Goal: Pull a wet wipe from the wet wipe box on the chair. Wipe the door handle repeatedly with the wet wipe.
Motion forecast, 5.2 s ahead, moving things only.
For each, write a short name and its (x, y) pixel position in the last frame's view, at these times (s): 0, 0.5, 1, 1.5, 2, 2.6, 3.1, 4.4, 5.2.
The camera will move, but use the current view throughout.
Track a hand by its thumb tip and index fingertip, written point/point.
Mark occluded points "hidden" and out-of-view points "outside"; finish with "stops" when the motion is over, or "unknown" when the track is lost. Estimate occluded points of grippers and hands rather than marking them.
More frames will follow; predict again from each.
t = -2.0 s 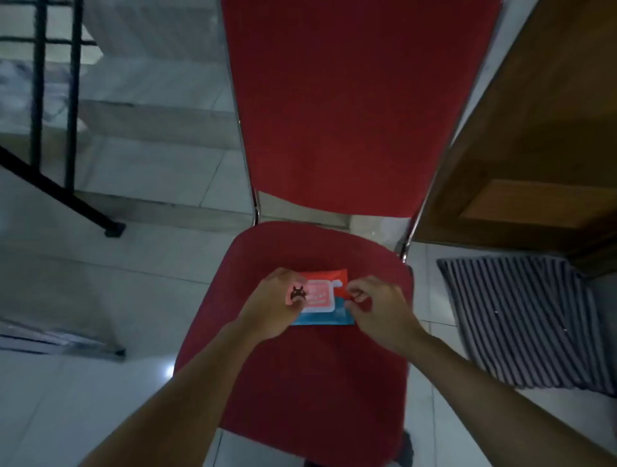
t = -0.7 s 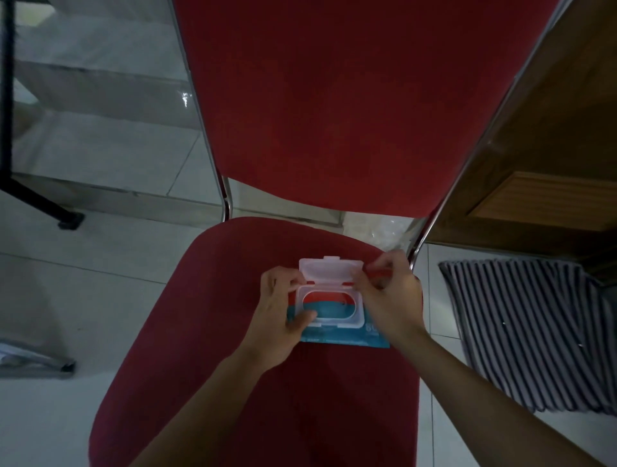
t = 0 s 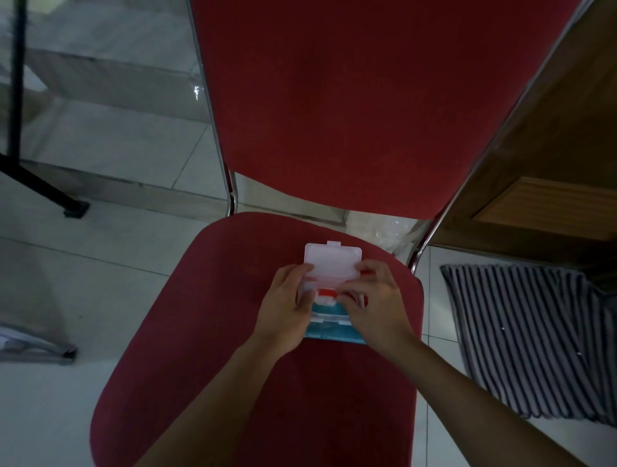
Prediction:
red and blue wet wipe pack with flip lid: (330, 304) (330, 305) (337, 303) (335, 306) (336, 307) (356, 330) (356, 330) hidden hidden
white wet wipe: (327, 300) (328, 294) (349, 282) (387, 320) (385, 333) (451, 313) hidden hidden hidden
left hand: (313, 283)/(312, 255) (304, 287)/(308, 257) (306, 288)/(309, 258) (294, 293)/(306, 256) (324, 285)/(295, 247) (396, 286)/(397, 261) unknown
right hand: (341, 295)/(334, 288) (342, 275)/(338, 279) (384, 257)/(375, 257) (368, 268)/(364, 256) (350, 287)/(350, 270) (441, 240)/(427, 245) unknown

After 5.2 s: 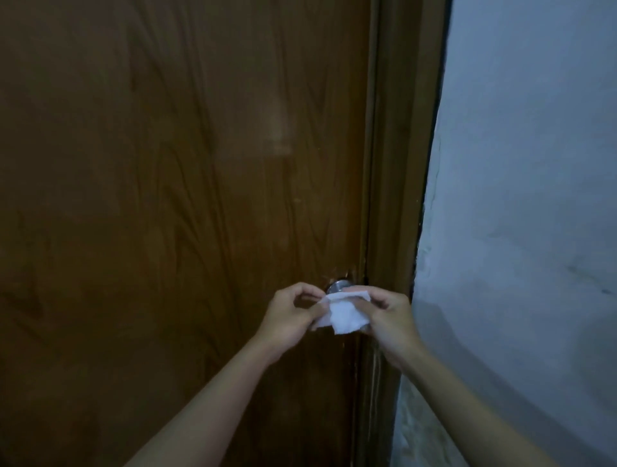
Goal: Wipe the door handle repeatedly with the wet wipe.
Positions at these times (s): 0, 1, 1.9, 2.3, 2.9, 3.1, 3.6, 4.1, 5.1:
white wet wipe: (343, 312) (352, 288) (363, 299) (356, 289) (359, 291) (372, 315) (366, 294) (368, 295) hidden
left hand: (327, 302)/(329, 294) (355, 315)/(333, 273) (348, 323)/(335, 278) stops
right hand: (349, 299)/(341, 289) (356, 299)/(355, 268) (366, 311)/(363, 288) (360, 303)/(351, 284) (361, 310)/(350, 289) (377, 311)/(373, 290) (376, 295)/(368, 277) (381, 296)/(368, 283) (362, 308)/(354, 287)

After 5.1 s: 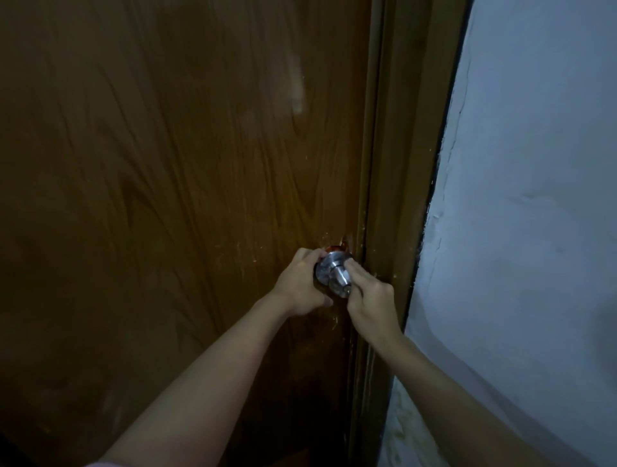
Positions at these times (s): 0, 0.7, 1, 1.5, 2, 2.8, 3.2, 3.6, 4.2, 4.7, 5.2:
white wet wipe: hidden (339, 266) (346, 262) (338, 265) (357, 278) (333, 295) (336, 302) (319, 278) (337, 286) (340, 274) (343, 297)
left hand: (334, 302)/(325, 250) (333, 302)/(324, 248) (333, 301)/(324, 247) (333, 302)/(324, 248) (334, 304)/(324, 248) (341, 293)/(339, 275) (314, 275)/(307, 274) (314, 271)/(316, 258) (337, 287)/(338, 293) (344, 283)/(339, 272) (352, 295)/(348, 289)
right hand: (353, 282)/(347, 257) (340, 301)/(335, 278) (350, 292)/(342, 264) (345, 294)/(333, 272) (359, 278)/(352, 264) (339, 284)/(335, 286) (340, 281)/(335, 277) (358, 263)/(347, 255) (346, 287)/(348, 261) (357, 289)/(352, 257) (367, 291)/(343, 265)

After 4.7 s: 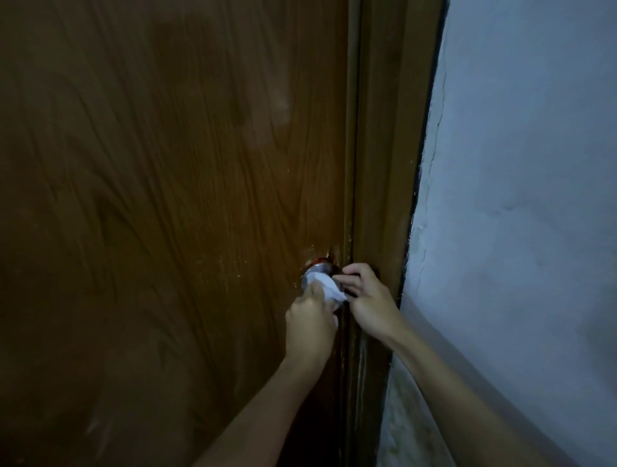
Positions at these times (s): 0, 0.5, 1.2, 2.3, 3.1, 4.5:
white wet wipe: (326, 288) (329, 312) (321, 308) (329, 294) (330, 293) (330, 263)
left hand: (330, 297)/(325, 286) (339, 310)/(335, 302) (328, 303)/(323, 302) (317, 325)/(337, 315) (332, 304)/(334, 255) (329, 296)/(311, 250)
right hand: (344, 303)/(338, 270) (353, 305)/(329, 278) (343, 302)/(325, 270) (369, 305)/(359, 271) (323, 289)/(331, 263) (321, 278)/(319, 261)

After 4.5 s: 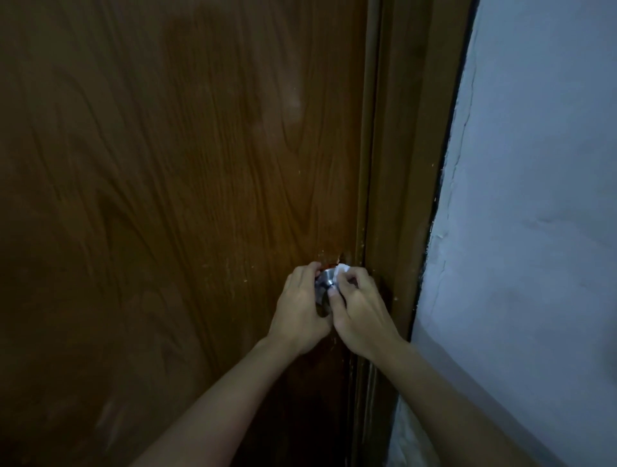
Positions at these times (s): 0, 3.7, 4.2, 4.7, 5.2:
white wet wipe: (341, 271) hidden (352, 283) (333, 271) (333, 271)
right hand: (331, 286)/(330, 268) (341, 285)/(332, 284) (342, 284)/(332, 285) (339, 284)/(332, 287) (342, 286)/(333, 300)

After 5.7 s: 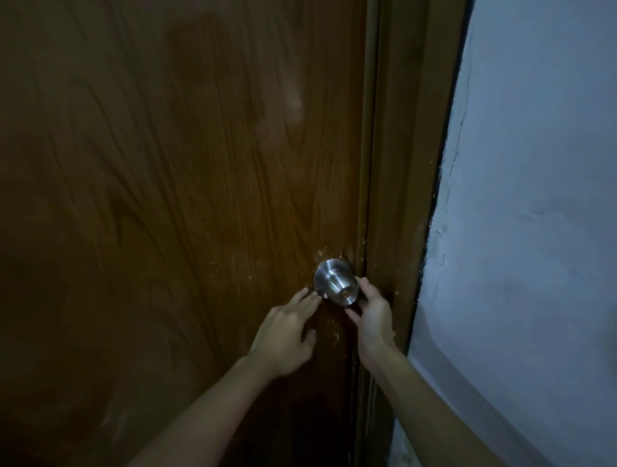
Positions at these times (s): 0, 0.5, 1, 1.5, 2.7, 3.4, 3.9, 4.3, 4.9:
white wet wipe: (335, 267) (335, 267) (322, 324) (339, 320) (336, 317) (344, 307) (340, 303) (341, 307) (337, 286)
left hand: (316, 326)/(325, 283) (315, 318)/(317, 275) (321, 327)/(321, 293) (318, 312)/(325, 314) (320, 309)/(325, 307) (329, 294)/(340, 289) (329, 294)/(339, 289) (327, 299)/(330, 290) (310, 273)/(316, 264)
right hand: (360, 281)/(353, 275) (338, 281)/(325, 264) (330, 318)/(319, 309) (357, 314)/(353, 306) (354, 299)/(344, 293) (346, 297)/(344, 268) (354, 304)/(358, 275) (358, 313)/(366, 279) (361, 290)/(355, 266)

